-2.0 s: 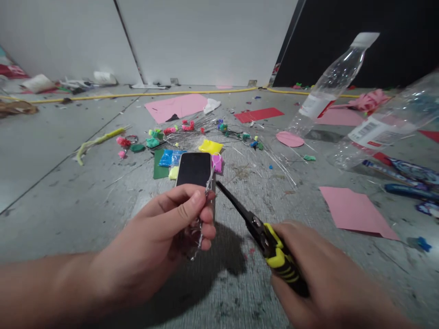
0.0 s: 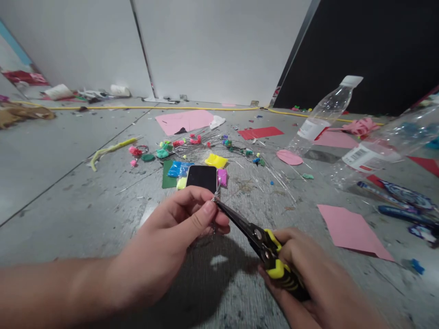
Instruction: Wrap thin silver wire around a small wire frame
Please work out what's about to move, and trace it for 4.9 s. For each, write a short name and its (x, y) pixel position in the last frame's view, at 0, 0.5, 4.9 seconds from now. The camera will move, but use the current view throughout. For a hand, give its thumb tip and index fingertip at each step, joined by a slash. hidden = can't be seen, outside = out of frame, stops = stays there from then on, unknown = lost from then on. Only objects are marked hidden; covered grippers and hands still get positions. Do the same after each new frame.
yellow and black pliers: (272, 256) (255, 256) hidden
small silver wire racket frame: (212, 210) (213, 204) (211, 221)
left hand: (228, 198)/(220, 207) (223, 198)/(218, 206) (225, 209)/(215, 220)
right hand: (268, 269)/(275, 280) (271, 298)/(240, 280) unknown

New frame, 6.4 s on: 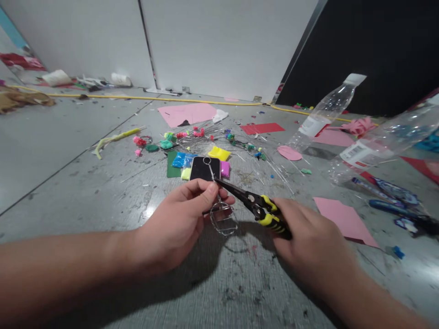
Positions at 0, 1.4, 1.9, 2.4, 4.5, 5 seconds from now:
yellow and black pliers: (266, 212) (262, 219) (261, 221) (255, 227) (263, 247) (260, 254)
small silver wire racket frame: (218, 199) (217, 200) (221, 206) (217, 198) (229, 213) (232, 230)
left hand: (223, 183)/(218, 196) (233, 181)/(220, 188) (234, 191)/(225, 187) (240, 189)/(220, 191) (237, 208)/(217, 205) (239, 206)/(224, 206)
right hand: (282, 227)/(267, 205) (258, 224)/(274, 246) (257, 233)/(265, 236) (252, 236)/(254, 237) (259, 257)/(257, 231) (234, 270)/(235, 274)

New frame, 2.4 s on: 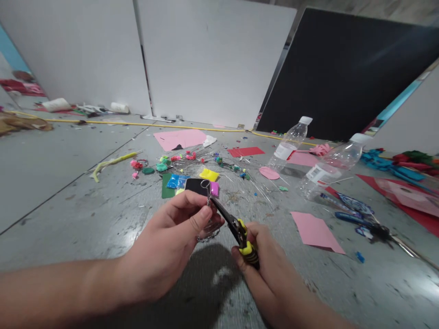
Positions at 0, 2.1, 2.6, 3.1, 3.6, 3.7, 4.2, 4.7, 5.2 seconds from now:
yellow and black pliers: (243, 240) (251, 260) (248, 265) (242, 238) (262, 210) (262, 211) (270, 215) stops
small silver wire racket frame: (209, 214) (219, 228) (223, 242) (219, 227) (209, 249) (210, 246) (206, 214) (212, 226) (211, 227)
left hand: (223, 207)/(211, 209) (225, 222)/(210, 221) (226, 220)/(214, 221) (224, 217)/(213, 214) (227, 225)/(219, 222) (229, 228)/(221, 223) (223, 216)/(215, 204) (225, 224)/(221, 228) (220, 225)/(218, 228)
right hand: (240, 249)/(242, 249) (249, 271)/(245, 245) (226, 283)/(227, 286) (226, 251)/(231, 256) (259, 219)/(259, 206) (260, 217)/(259, 207) (234, 210)/(234, 221) (229, 234)/(228, 247) (230, 235)/(232, 248)

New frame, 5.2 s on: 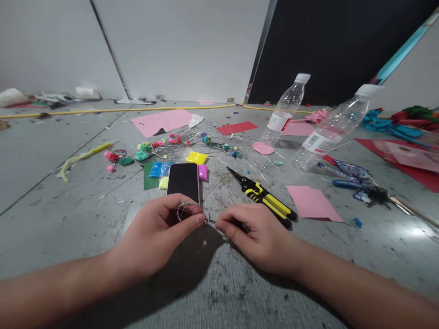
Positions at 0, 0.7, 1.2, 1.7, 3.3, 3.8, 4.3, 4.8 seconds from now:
small silver wire racket frame: (199, 216) (197, 217) (198, 213) (201, 209) (214, 243) stops
black smartphone: (183, 183) (183, 183) (183, 183) (183, 183) (179, 185) (159, 178) (151, 181) (143, 184)
left hand: (204, 215)/(203, 219) (203, 216)/(203, 217) (210, 219)/(204, 209) (190, 209)/(195, 195) (184, 192)/(174, 179) (164, 188)/(154, 177) unknown
right hand: (217, 224)/(220, 236) (216, 227)/(220, 241) (216, 229)/(220, 243) (224, 212)/(223, 217) unknown

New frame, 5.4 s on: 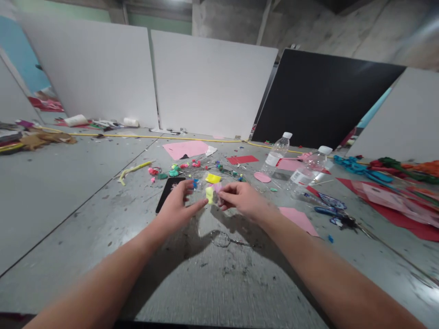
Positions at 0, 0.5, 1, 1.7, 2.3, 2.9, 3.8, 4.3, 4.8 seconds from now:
clear packet of pale yellow-green clay: (211, 195) (209, 200) (221, 206) (220, 225) (213, 201) (212, 205) stops
left hand: (203, 199)/(196, 183) (216, 212)/(216, 202) (214, 208)/(203, 199) (221, 218)/(211, 228) (214, 203)/(213, 199) (218, 213)/(215, 211) (216, 210)/(214, 206) (216, 212)/(215, 211) (215, 209)/(213, 209)
right hand: (212, 194)/(210, 190) (224, 207)/(227, 211) (220, 211)/(224, 218) (217, 217)/(225, 224) (228, 206)/(224, 206) (223, 212)/(217, 213) (219, 212)/(215, 209) (220, 215)/(222, 214) (222, 216)/(216, 216)

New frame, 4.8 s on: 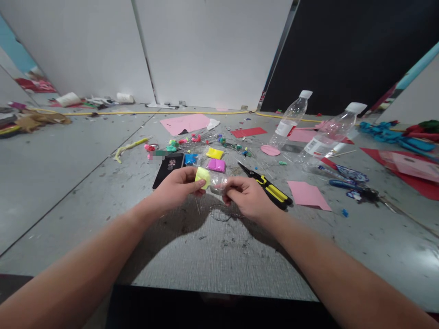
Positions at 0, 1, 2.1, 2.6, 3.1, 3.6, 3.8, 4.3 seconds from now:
clear packet of pale yellow-green clay: (204, 178) (205, 178) (194, 176) (196, 187) (196, 188) (196, 193) (195, 194) (195, 203)
left hand: (209, 183)/(207, 184) (210, 184)/(209, 184) (204, 175)/(198, 178) (207, 187)/(202, 173) (204, 173)/(197, 174) (207, 181)/(202, 182) (205, 181)/(201, 182) (210, 183)/(204, 184)
right hand: (218, 191)/(211, 191) (216, 189)/(222, 186) (226, 175)/(228, 173) (227, 166)/(225, 168) (224, 174)/(226, 169) (220, 173)/(217, 172) (218, 177)/(216, 176) (221, 188)/(220, 188)

